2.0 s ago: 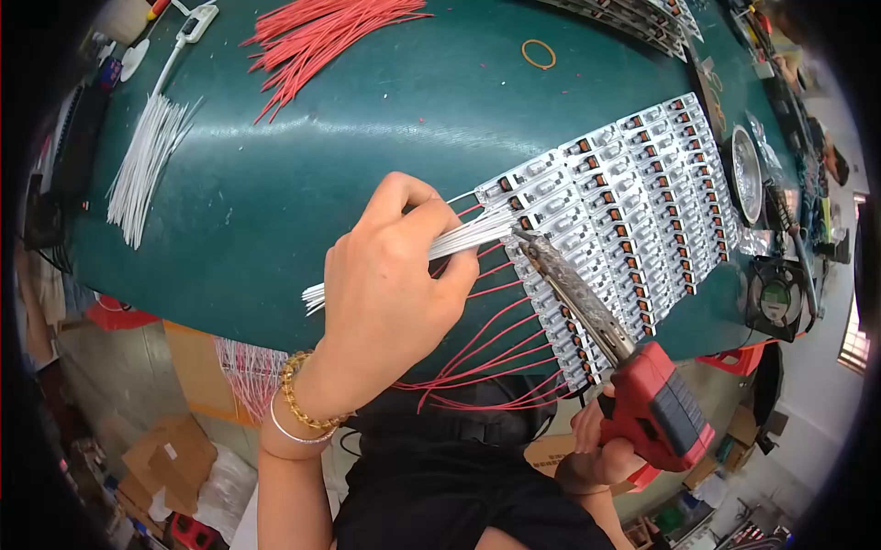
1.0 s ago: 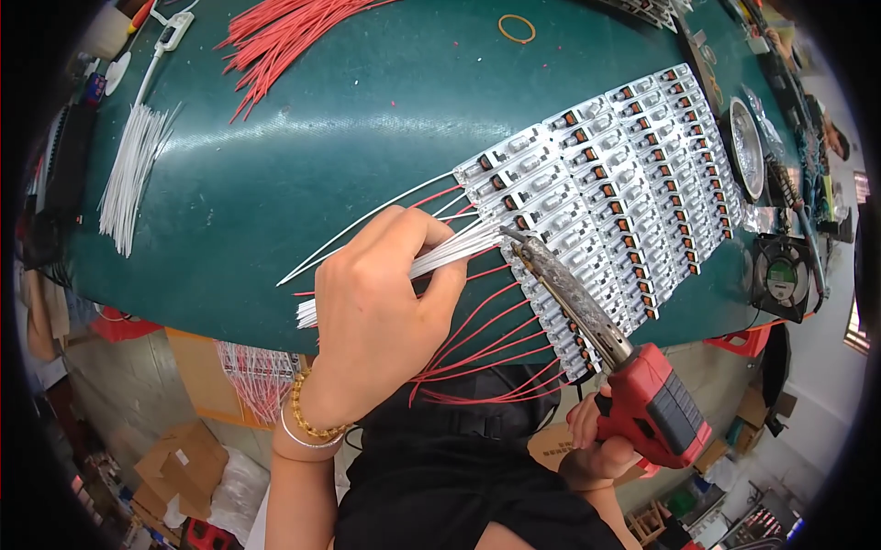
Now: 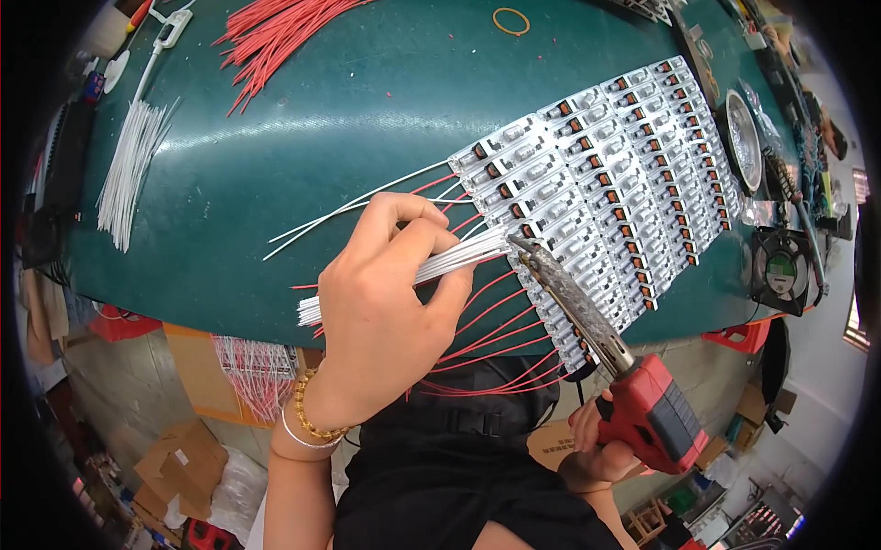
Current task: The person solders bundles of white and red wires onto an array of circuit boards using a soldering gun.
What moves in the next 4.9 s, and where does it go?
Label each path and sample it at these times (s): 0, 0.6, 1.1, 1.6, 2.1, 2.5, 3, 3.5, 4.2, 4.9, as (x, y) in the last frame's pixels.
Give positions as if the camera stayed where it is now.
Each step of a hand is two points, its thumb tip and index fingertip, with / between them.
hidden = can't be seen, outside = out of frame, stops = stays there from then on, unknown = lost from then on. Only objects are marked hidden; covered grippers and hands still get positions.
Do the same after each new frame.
red soldering gun: (639, 389) (638, 396) (643, 394) (640, 403) (638, 406) (643, 406) (622, 406) (632, 417) (628, 419) (618, 413)
bundle of white wires: (440, 263) (439, 261) (405, 238) (447, 278) (450, 280) (434, 275) (457, 296) (457, 295) (471, 308) (467, 308)
left hand: (454, 260)/(443, 250) (450, 258)/(438, 247) (423, 222)/(410, 225) (462, 276)/(454, 267) (458, 279)/(454, 269) (459, 271)/(453, 266) (468, 292)/(469, 287) (467, 289)/(467, 287) (482, 302)/(475, 298) (478, 300)/(471, 298)
right hand: (618, 467)/(611, 382) (620, 442)/(594, 432) (618, 462)/(602, 374) (620, 464)/(606, 396) (583, 430)/(577, 433) (626, 465)/(604, 394) (566, 435)/(575, 432) (597, 464)/(584, 444) (606, 486)/(594, 405) (562, 439)/(574, 426)

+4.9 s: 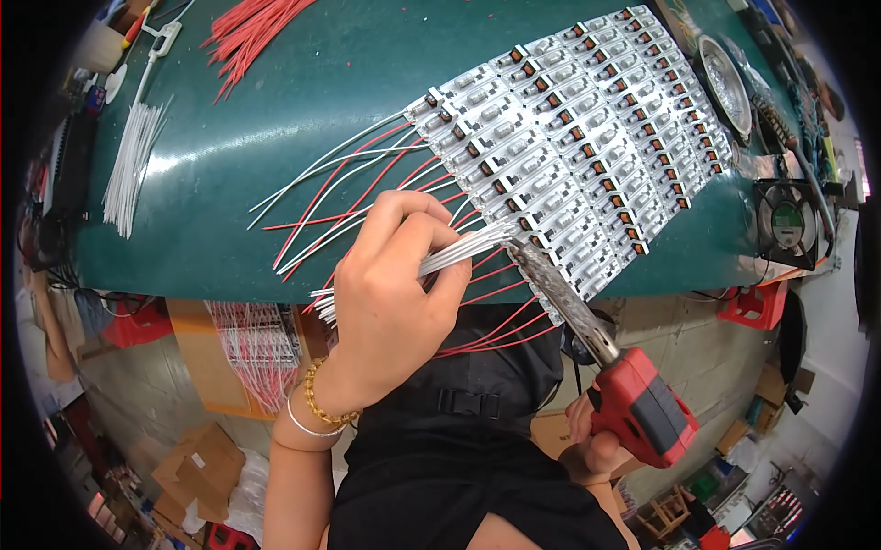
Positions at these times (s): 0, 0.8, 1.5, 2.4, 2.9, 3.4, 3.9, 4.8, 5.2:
red soldering gun: (625, 384) (641, 396) (634, 400) (627, 408) (634, 414) (644, 419) (631, 417) (639, 426) (619, 426)
bundle of white wires: (440, 258) (459, 259) (464, 259) (472, 275) (476, 275) (481, 287) (477, 292) (490, 299) (500, 308)
left hand: (452, 252)/(443, 247) (473, 264)/(463, 256) (477, 265)/(467, 250) (484, 280)/(469, 275) (487, 280)/(476, 274) (492, 293)/(485, 286) (495, 295)/(488, 289) (501, 298)/(496, 292) (507, 307)/(506, 301)
right hand: (566, 414)/(577, 400) (629, 464)/(616, 372) (588, 428)/(578, 414) (594, 467)/(579, 448) (606, 477)/(581, 458) (620, 484)/(610, 389) (611, 476)/(586, 459) (603, 479)/(590, 457) (574, 482)/(580, 458)

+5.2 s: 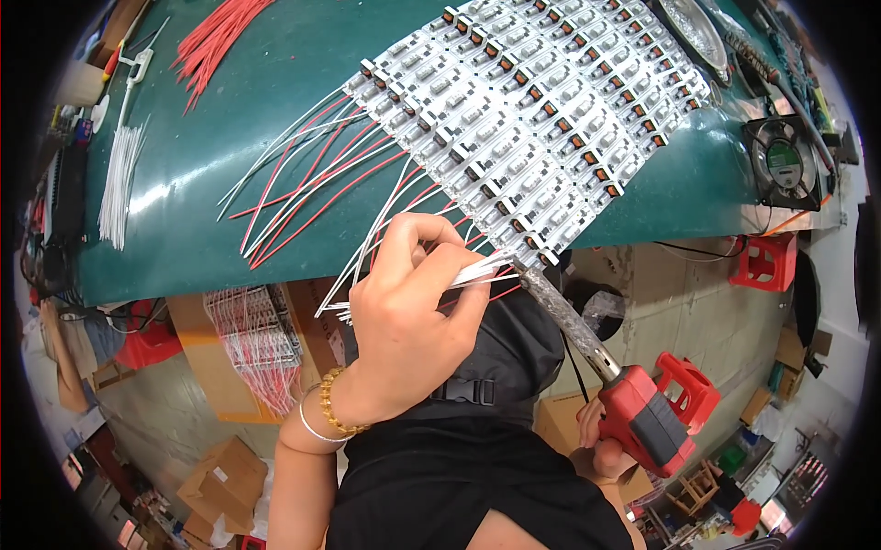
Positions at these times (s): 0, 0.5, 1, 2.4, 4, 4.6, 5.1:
red soldering gun: (626, 399) (646, 398) (668, 403) (679, 388) (671, 162) (658, 190) (679, 170)
bundle of white wires: (468, 272) (468, 268) (445, 296) (339, 315) (394, 68) (418, 69) (415, 58)
left hand: (476, 271)/(472, 263) (484, 269)/(473, 262) (460, 284)/(448, 287) (376, 319)/(356, 312) (412, 64)/(394, 61) (423, 78)/(404, 63) (417, 68)/(398, 61)
right hand: (579, 463)/(587, 437) (622, 464)/(595, 445) (639, 477)/(632, 387) (649, 458)/(637, 360) (691, 232)/(630, 195) (657, 268)/(633, 232) (697, 244)/(639, 199)

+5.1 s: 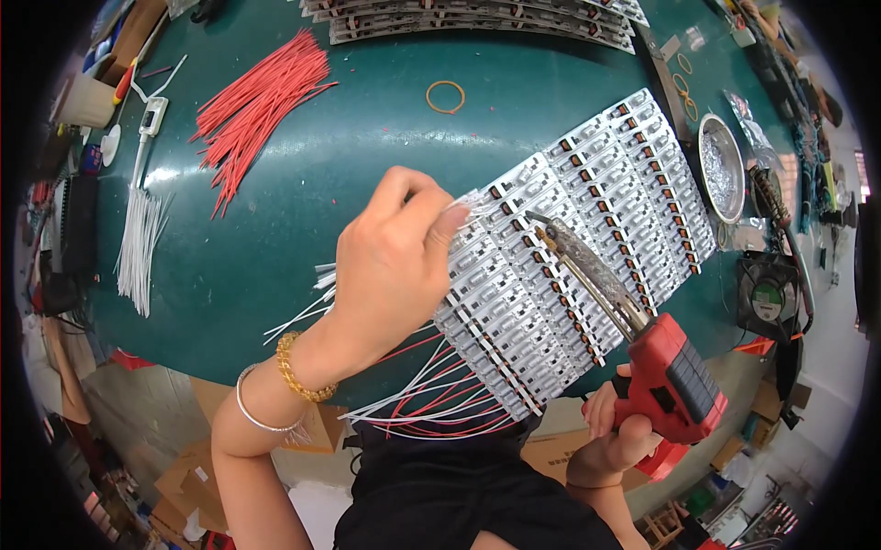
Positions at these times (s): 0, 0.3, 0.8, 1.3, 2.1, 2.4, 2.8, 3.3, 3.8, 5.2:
red soldering gun: (657, 353) (659, 360) (629, 356) (626, 357) (633, 369) (630, 372) (643, 378) (636, 384) (643, 391) (641, 402)
bundle of white wires: (458, 210) (468, 238) (470, 237) (473, 239) (475, 263) (478, 264) (479, 264) (488, 271) (487, 274) (499, 282)
left hand: (459, 222)/(442, 212) (473, 234)/(464, 226) (472, 245)/(458, 240) (469, 246)/(457, 242) (477, 263)/(472, 258) (477, 264)/(471, 257) (470, 258)/(472, 252) (488, 271)/(481, 263) (487, 272)/(482, 267) (497, 289)/(490, 278)
right hand: (641, 430)/(622, 356) (646, 436)/(626, 360) (590, 432)/(604, 371) (588, 431)/(608, 365) (607, 443)/(611, 377) (623, 435)/(609, 378) (622, 449)/(616, 373) (605, 451)/(611, 384) (598, 458)/(617, 390) (605, 467)/(610, 398)

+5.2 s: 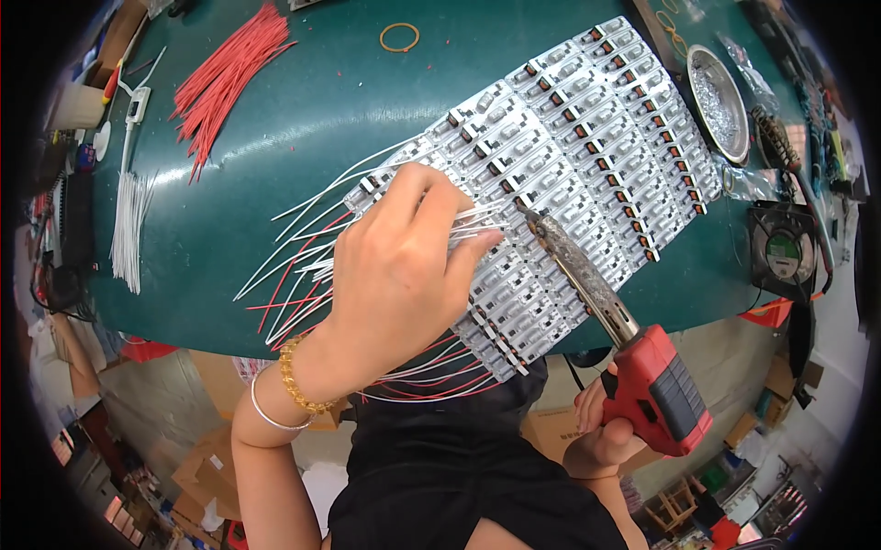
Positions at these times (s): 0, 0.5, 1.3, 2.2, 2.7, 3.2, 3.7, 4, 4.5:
red soldering gun: (646, 363) (659, 379) (643, 381) (643, 391) (649, 389) (658, 398) (625, 407) (642, 405) (656, 411)
bundle of white wires: (467, 221) (470, 237) (473, 246) (514, 253) (483, 262) (503, 267) (504, 274) (504, 274) (517, 282)
left hand: (466, 231)/(455, 216) (483, 236)/(469, 236) (480, 241)/(468, 239) (493, 258)/(488, 264) (487, 264)/(483, 256) (500, 268)/(494, 261) (502, 272)/(498, 271) (501, 270)/(498, 267) (498, 284)/(505, 275)
right hand: (605, 439)/(612, 360) (628, 453)/(616, 354) (585, 443)/(609, 379) (594, 452)/(601, 396) (623, 456)/(609, 366) (630, 461)/(614, 376) (580, 450)/(581, 440) (598, 463)/(583, 443) (626, 469)/(613, 381)

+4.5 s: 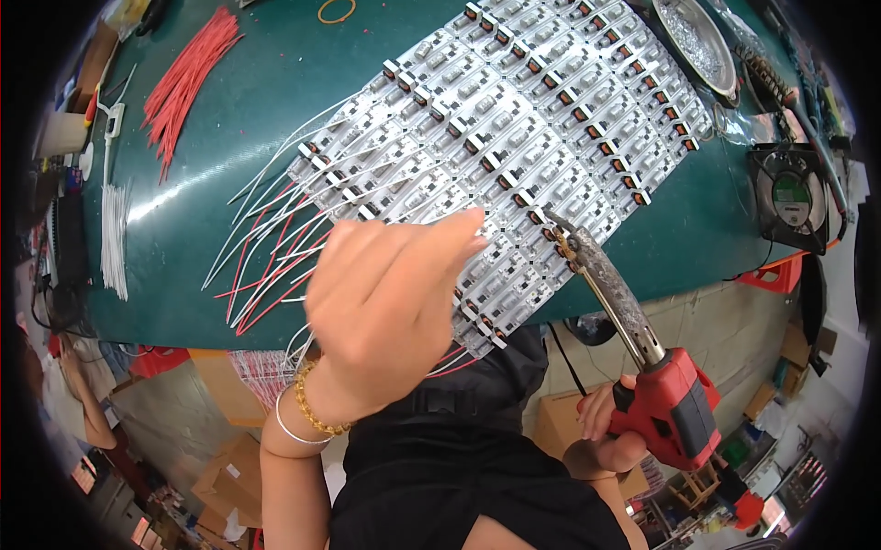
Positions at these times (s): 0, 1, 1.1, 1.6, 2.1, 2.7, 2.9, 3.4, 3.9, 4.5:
red soldering gun: (666, 384) (657, 388) (660, 388) (667, 399) (644, 395) (652, 394) (668, 381) (691, 328) (696, 364) (669, 417)
bundle of white wires: (478, 236) (485, 245) (486, 245) (509, 263) hidden hidden hidden hidden hidden hidden
small bunch of white wires: hidden hidden hidden hidden hidden hidden hidden (109, 230) (121, 185) (477, 298)
left hand: (458, 242)/(459, 228) (473, 249)/(474, 254) (466, 252)/(472, 251) (493, 270)/(499, 258) (486, 260)/(485, 262) (492, 255)/(492, 258) (487, 260)/(481, 263) (128, 229)/(125, 221) (122, 207)/(120, 209) (487, 288)/(488, 286)
right hand: (635, 454)/(615, 352) (623, 461)/(607, 377) (626, 460)/(612, 365) (639, 464)/(629, 370) (615, 460)/(591, 436) (611, 463)/(596, 413) (631, 463)/(626, 358) (671, 397)/(659, 314) (668, 437)/(649, 360) (641, 476)/(631, 385)

